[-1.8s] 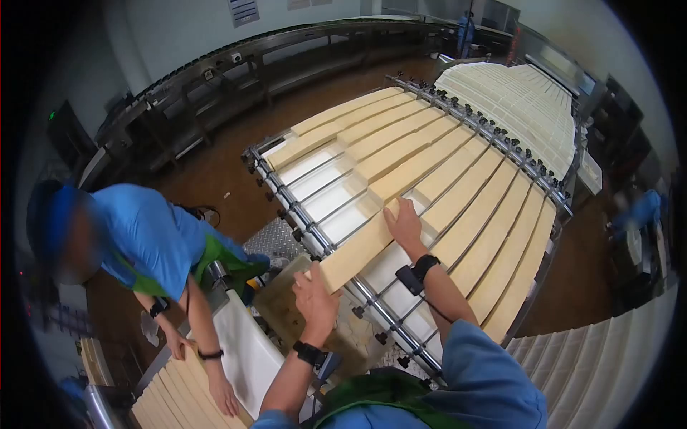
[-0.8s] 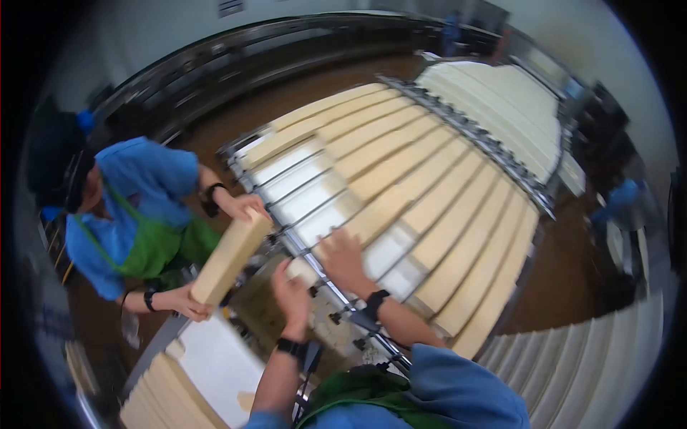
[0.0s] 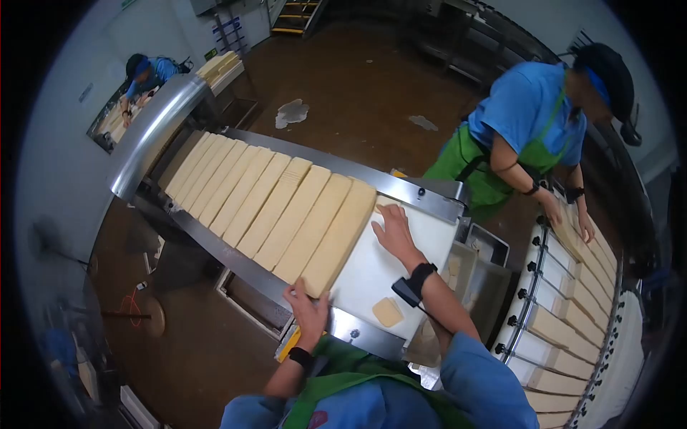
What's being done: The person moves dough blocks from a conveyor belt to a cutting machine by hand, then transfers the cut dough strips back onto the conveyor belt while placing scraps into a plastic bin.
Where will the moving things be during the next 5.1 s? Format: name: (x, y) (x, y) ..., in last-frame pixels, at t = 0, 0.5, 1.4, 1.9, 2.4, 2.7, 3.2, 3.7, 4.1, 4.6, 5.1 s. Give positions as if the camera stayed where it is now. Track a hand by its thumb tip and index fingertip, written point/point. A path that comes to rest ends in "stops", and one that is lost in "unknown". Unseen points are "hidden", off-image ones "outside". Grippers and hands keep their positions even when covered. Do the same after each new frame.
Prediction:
long pale dough block: (339, 238) (340, 240) (478, 317) (530, 348) (557, 362) (558, 364) (554, 363) (553, 364) (554, 364) (549, 359) (547, 358)
small square dough scrap: hidden hidden hidden hidden (539, 345) (510, 330) hidden hidden hidden hidden (380, 329)
left hand: (324, 295)/(298, 279) (333, 291)/(306, 273) (420, 316)/(432, 294) (523, 355)/(539, 332) (532, 344)/(550, 335) (507, 328)/(523, 316) (444, 333)/(452, 324) (414, 327)/(417, 319) (418, 338)/(421, 329) (413, 336)/(415, 322) (364, 310)/(361, 294)
right hand: (374, 224)/(378, 206) (357, 202)/(368, 191) (508, 314)/(520, 315) (546, 347)/(550, 351) (526, 348)/(541, 344) (522, 348)/(536, 339) (521, 345)/(527, 341) (524, 344)/(528, 342) (525, 346)/(527, 341) (519, 341)/(521, 334) (516, 344)/(531, 327)

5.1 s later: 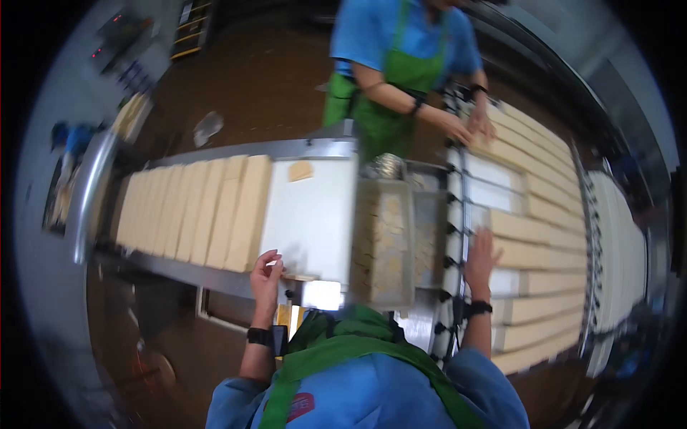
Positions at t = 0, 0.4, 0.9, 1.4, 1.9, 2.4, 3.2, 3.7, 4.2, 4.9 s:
long pale dough block: (249, 213) (247, 209) (246, 211) (291, 213) (405, 235) (499, 285) (532, 292) stops
small square dough scrap: hidden hidden hidden hidden hidden hidden (507, 289) hidden hidden (359, 272)
left hand: (281, 264)/(275, 250) (253, 259)/(226, 252) (258, 261)/(231, 251) (276, 258)/(253, 231) (345, 256)/(340, 225) (468, 302)/(492, 263) (474, 278)/(499, 266) (378, 259)/(380, 246) (355, 282)/(355, 272) (351, 296)/(355, 287)
right hand: (471, 251)/(479, 228) (304, 197)/(301, 179) (255, 173)/(261, 158) (321, 180)/(336, 168) (440, 226)/(461, 219) (514, 277)/(522, 281) (473, 287)/(495, 274) (469, 288)/(475, 280) stops

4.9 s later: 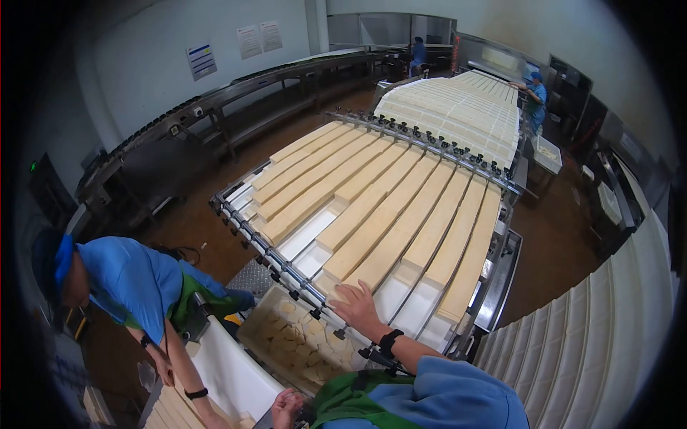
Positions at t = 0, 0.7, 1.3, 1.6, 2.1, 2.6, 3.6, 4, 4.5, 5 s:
long pale dough block: hidden (198, 413) (198, 413) (198, 413) (195, 411) (201, 410) (265, 352) (370, 317) (382, 304) (398, 283)
left hand: (292, 396)/(290, 389) (294, 398)/(292, 391) (295, 398)/(292, 390) (259, 417)/(253, 412) outside outside (255, 392)/(232, 375) (356, 362)/(335, 330) (368, 336)/(348, 311) (355, 325)/(357, 300)
right hand: (336, 310)/(332, 302) (336, 308)/(330, 304) (341, 306)/(325, 292) (321, 315)/(310, 294) (182, 389)/(173, 380) (179, 389)/(173, 378) (281, 324)/(294, 308) (397, 270)/(407, 266) (398, 270)/(409, 257) (364, 333)/(368, 310)

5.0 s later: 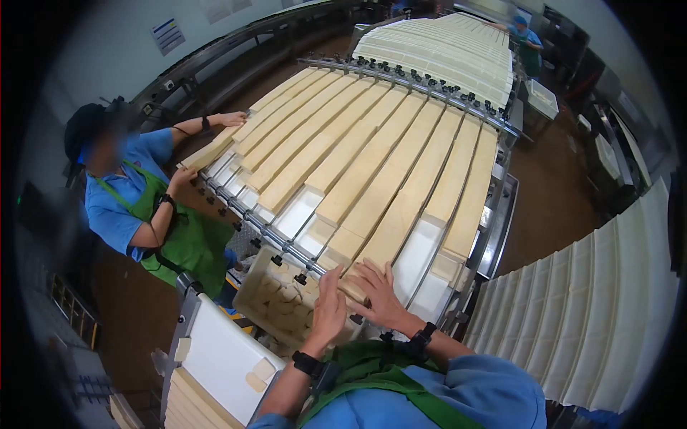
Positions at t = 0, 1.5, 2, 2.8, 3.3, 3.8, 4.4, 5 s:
long pale dough block: (384, 242) (391, 238) (389, 239) (389, 241) (377, 244) (372, 252) stops
small square dough scrap: (352, 289) (258, 374) (258, 374) (258, 374) (258, 374) hidden hidden hidden
left hand: (341, 293)/(339, 265) (290, 362)/(291, 357) (291, 363)/(291, 358) (292, 363)/(292, 359) (294, 363)/(294, 358) (264, 393)/(265, 386) (236, 421)/outside (235, 416)/(223, 426)
right hand: (352, 300)/(354, 274) (351, 297)/(346, 293) (352, 296)/(347, 291) (357, 295)/(346, 291) (354, 290)/(345, 287) (344, 298)/(327, 278) (190, 386)/(177, 379) (185, 378)/(178, 367)

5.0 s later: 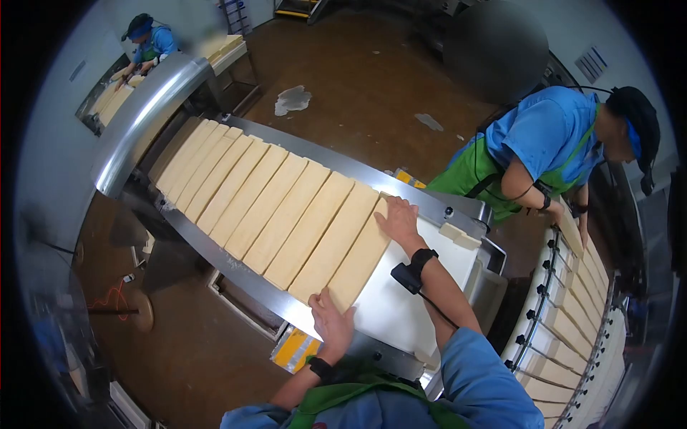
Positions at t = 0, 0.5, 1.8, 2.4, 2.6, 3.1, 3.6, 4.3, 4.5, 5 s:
long pale dough block: (362, 255) (406, 281) (503, 428) (511, 426) (512, 425) (505, 425) stops
long pale dough block: (335, 242) (335, 242) (335, 242) (335, 242) (335, 242) (335, 242) (368, 260) (401, 279) (402, 281) (453, 323)
left hand: (353, 310)/(327, 289) (365, 313)/(356, 272) (489, 427)/(504, 413) (489, 424)/(504, 409) (492, 419)/(506, 409) (397, 341)/(395, 324) (361, 324)/(338, 301) (376, 321)/(362, 295) (375, 325)/(368, 290) (430, 354)/(450, 334)
right hand: (377, 216)/(388, 203) (445, 259)/(459, 256) (511, 424)/(522, 425) (485, 427)/(508, 417) (482, 425)/(504, 416) (487, 359)/(506, 342) (395, 227)/(405, 209) (438, 249)/(451, 240) (451, 259)/(465, 253) (514, 349)/(527, 349)

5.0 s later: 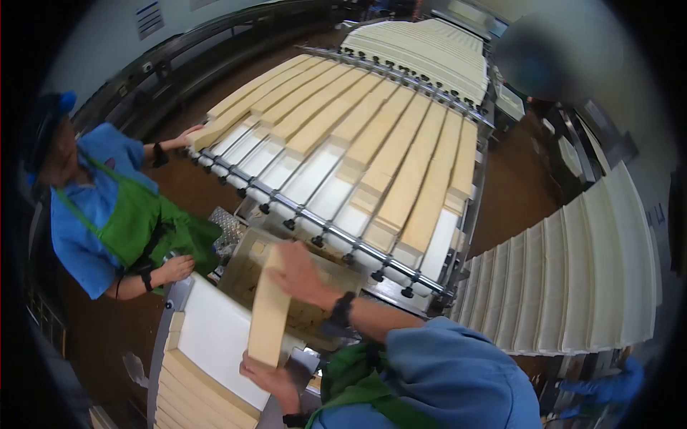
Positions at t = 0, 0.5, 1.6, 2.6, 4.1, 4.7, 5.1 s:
long pale dough block: (269, 307) (442, 254) (445, 240) (443, 241) (452, 217) hidden hidden
left hand: (274, 363)/(246, 352) (434, 309)/(421, 276) (433, 282)/(420, 265) (435, 283)/(422, 267) (292, 324)/(268, 315) (256, 406)/(241, 418) (258, 403)/(239, 414)
right hand: (270, 271)/(276, 244) (461, 203)/(462, 202) (454, 206)/(461, 192) (447, 199)/(452, 192) (425, 274)/(431, 237) (210, 367)/(188, 361) (182, 358)/(170, 349)

